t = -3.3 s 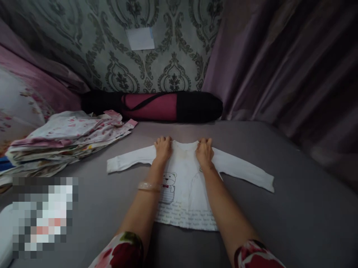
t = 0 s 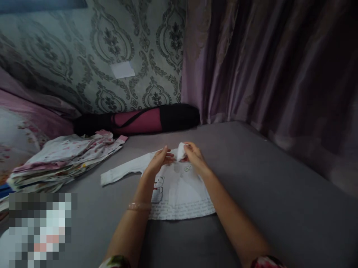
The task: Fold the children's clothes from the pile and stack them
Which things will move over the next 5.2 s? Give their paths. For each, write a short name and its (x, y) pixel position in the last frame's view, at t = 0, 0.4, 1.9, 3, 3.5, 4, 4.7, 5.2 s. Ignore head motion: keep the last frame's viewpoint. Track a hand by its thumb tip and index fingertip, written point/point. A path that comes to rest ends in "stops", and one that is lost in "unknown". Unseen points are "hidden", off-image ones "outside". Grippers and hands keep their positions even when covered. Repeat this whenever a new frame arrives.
left hand: (168, 146)/(172, 151) (170, 157)/(169, 152) (160, 156)/(160, 158) (165, 185)/(165, 174) (160, 184)/(160, 175) (157, 184)/(157, 176) (157, 184)/(157, 177) (135, 173)/(139, 172)
right hand: (183, 145)/(182, 145) (213, 139)/(205, 139) (186, 160)/(191, 151) (180, 158)/(187, 149) (184, 153)/(191, 147) (166, 159)/(169, 149) (155, 159)/(159, 152) (154, 157)/(158, 150)

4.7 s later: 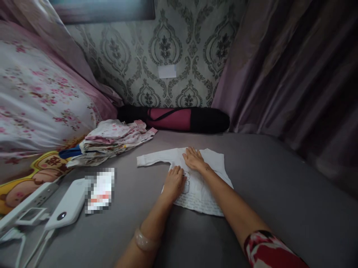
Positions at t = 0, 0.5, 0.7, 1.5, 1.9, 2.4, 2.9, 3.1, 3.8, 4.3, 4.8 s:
left hand: (185, 178)/(184, 172) (168, 164)/(169, 164) (146, 160)/(144, 160) (157, 132)/(157, 133) (184, 136)/(184, 135) (174, 158)/(176, 151) (176, 163)/(180, 156) (177, 160)/(178, 155) (173, 156)/(175, 150) (165, 154)/(165, 152) (166, 156)/(166, 154)
right hand: (183, 155)/(186, 150) (182, 154)/(185, 149) (179, 152)/(182, 147) (169, 159)/(175, 150) (190, 147)/(186, 147) (201, 156)/(199, 152) (209, 162)/(207, 149) (209, 159)/(207, 150) (189, 157)/(191, 150) (181, 157)/(184, 150) (172, 156)/(175, 150)

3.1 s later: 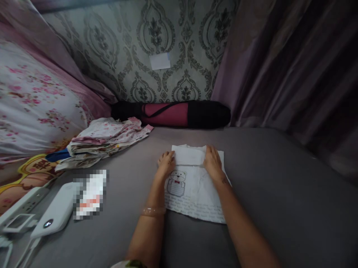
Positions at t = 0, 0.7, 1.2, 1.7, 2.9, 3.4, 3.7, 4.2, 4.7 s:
left hand: (173, 159)/(175, 153) (168, 154)/(170, 148) (159, 153)/(160, 150) (161, 154)/(162, 152) (180, 163)/(181, 156) (179, 161)/(179, 154) (177, 159)/(177, 152) (165, 151)/(167, 147) (172, 147)/(174, 144)
right hand: (207, 157)/(205, 146) (185, 156)/(188, 148) (177, 156)/(181, 147) (168, 155)/(172, 147) (199, 155)/(204, 148) (211, 154)/(216, 148) (205, 155)/(207, 147) (195, 156)/(197, 149) (186, 161)/(188, 151)

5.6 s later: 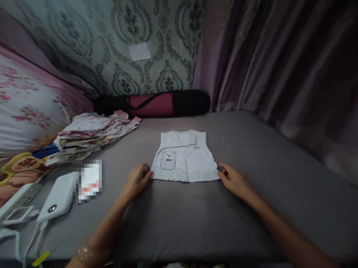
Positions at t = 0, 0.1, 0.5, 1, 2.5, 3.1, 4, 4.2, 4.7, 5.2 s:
white long-sleeved baby shirt with bear print: (184, 155) (184, 155) (184, 155) (184, 155) (184, 155) (184, 155) (184, 153) (184, 153) (185, 147) (186, 142)
left hand: (152, 171)/(150, 165) (153, 170)/(151, 166) (158, 171)/(153, 174) (153, 178)/(160, 168) unknown
right hand: (219, 172)/(217, 166) (217, 172)/(216, 165) (215, 172)/(217, 176) (219, 180)/(210, 170) (215, 175)/(204, 175) (216, 177)/(204, 174) (188, 181)/(189, 173) (187, 177)/(189, 174) (210, 155)/(207, 157) (203, 133)/(203, 133)

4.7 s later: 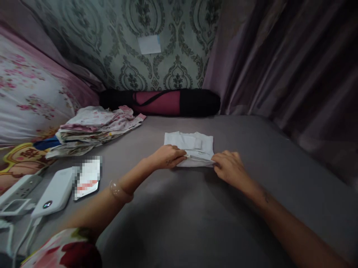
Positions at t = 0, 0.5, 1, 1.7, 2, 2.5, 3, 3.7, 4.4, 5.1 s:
white long-sleeved baby shirt with bear print: (190, 152) (191, 144) (189, 144) stops
left hand: (186, 158)/(183, 159) (186, 135)/(184, 135) (166, 127)/(164, 133) (166, 137)/(165, 136) (164, 139)/(164, 137) (185, 143)/(186, 140) (187, 142)/(185, 137) (189, 140)/(189, 134) (187, 141)/(184, 135) (171, 138)/(166, 133)
right hand: (217, 164)/(213, 165) (210, 137)/(210, 137) (210, 136)/(211, 139) (212, 136)/(213, 138) (213, 137)/(214, 137) (188, 143)/(187, 136) (191, 143)/(187, 136) (192, 141)/(192, 133) (195, 142)/(196, 135) (206, 140)/(210, 135)

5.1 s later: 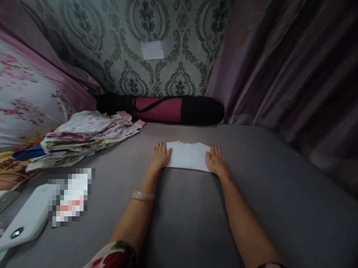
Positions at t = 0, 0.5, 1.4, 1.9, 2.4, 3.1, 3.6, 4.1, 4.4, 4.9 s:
white long-sleeved baby shirt with bear print: (189, 156) (189, 156) (189, 156) (189, 156) (189, 156) (189, 156) (189, 156) (190, 155) (190, 154) (198, 137)
left hand: (170, 149)/(165, 142) (177, 148)/(173, 142) (152, 139)/(158, 142) (152, 138)/(157, 141) (167, 139)/(170, 140) (182, 150)/(179, 144) (174, 147)/(171, 143) (168, 145)/(169, 141) (170, 144)/(169, 143) (168, 136)/(169, 135)
right hand: (208, 152)/(212, 146) (190, 154)/(190, 145) (172, 150)/(176, 142) (158, 151)/(162, 143) (172, 148)/(174, 140) (196, 152)/(199, 145) (204, 151)/(208, 146) (211, 149)/(210, 146) (212, 149)/(210, 147) (225, 144)/(224, 142)

